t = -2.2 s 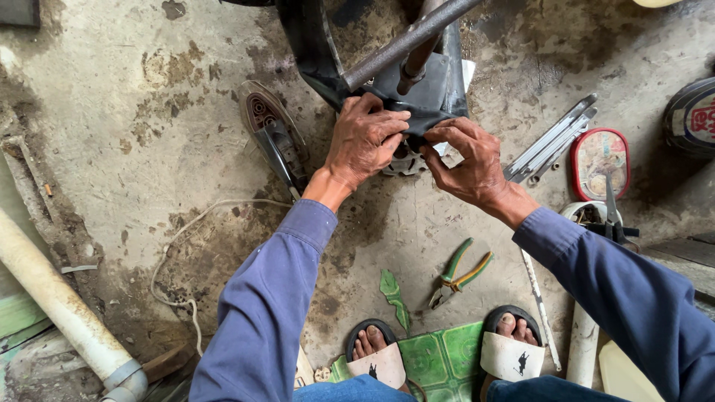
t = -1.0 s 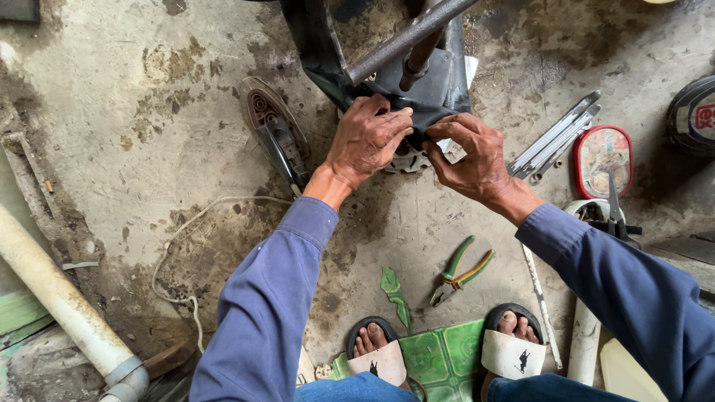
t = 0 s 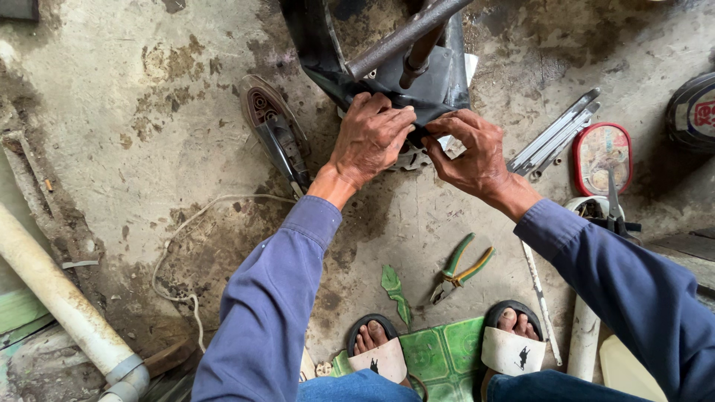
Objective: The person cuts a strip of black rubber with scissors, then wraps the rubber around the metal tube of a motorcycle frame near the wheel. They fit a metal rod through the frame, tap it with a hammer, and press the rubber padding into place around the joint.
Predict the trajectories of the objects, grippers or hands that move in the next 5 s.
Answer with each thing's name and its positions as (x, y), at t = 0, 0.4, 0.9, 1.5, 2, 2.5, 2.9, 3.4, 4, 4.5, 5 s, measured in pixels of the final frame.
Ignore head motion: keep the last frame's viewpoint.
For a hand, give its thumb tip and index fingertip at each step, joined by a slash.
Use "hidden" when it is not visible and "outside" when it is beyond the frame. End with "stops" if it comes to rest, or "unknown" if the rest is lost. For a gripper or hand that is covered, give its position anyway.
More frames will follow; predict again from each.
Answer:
black rubber strip: (425, 112) (424, 111) (425, 111) (426, 114) (419, 112) (416, 113) (406, 107) (416, 113) (412, 107) (417, 109) (412, 102)
metal T-handle rod: (418, 27) (418, 27) (418, 27) (418, 27) (418, 27) (418, 27) (418, 27) (418, 27) (418, 27) (418, 27) outside
left hand: (410, 127)/(412, 114) (410, 128)/(411, 119) (409, 125)/(412, 120) (411, 140)/(413, 108) (411, 143)/(418, 100) (400, 134)/(417, 93) (412, 119)/(394, 94) (414, 122)/(386, 88) (405, 111)/(364, 75) (404, 111)/(366, 63) (402, 111)/(372, 63)
right hand: (421, 137)/(424, 122) (421, 135)/(424, 122) (422, 135)/(423, 121) (429, 136)/(433, 123) (421, 127)/(423, 116) (419, 129)/(418, 115) (417, 129)/(418, 118) (447, 106)/(445, 88) (439, 82)/(450, 84) (527, 4)/(504, 18) (418, 4)/(437, 1)

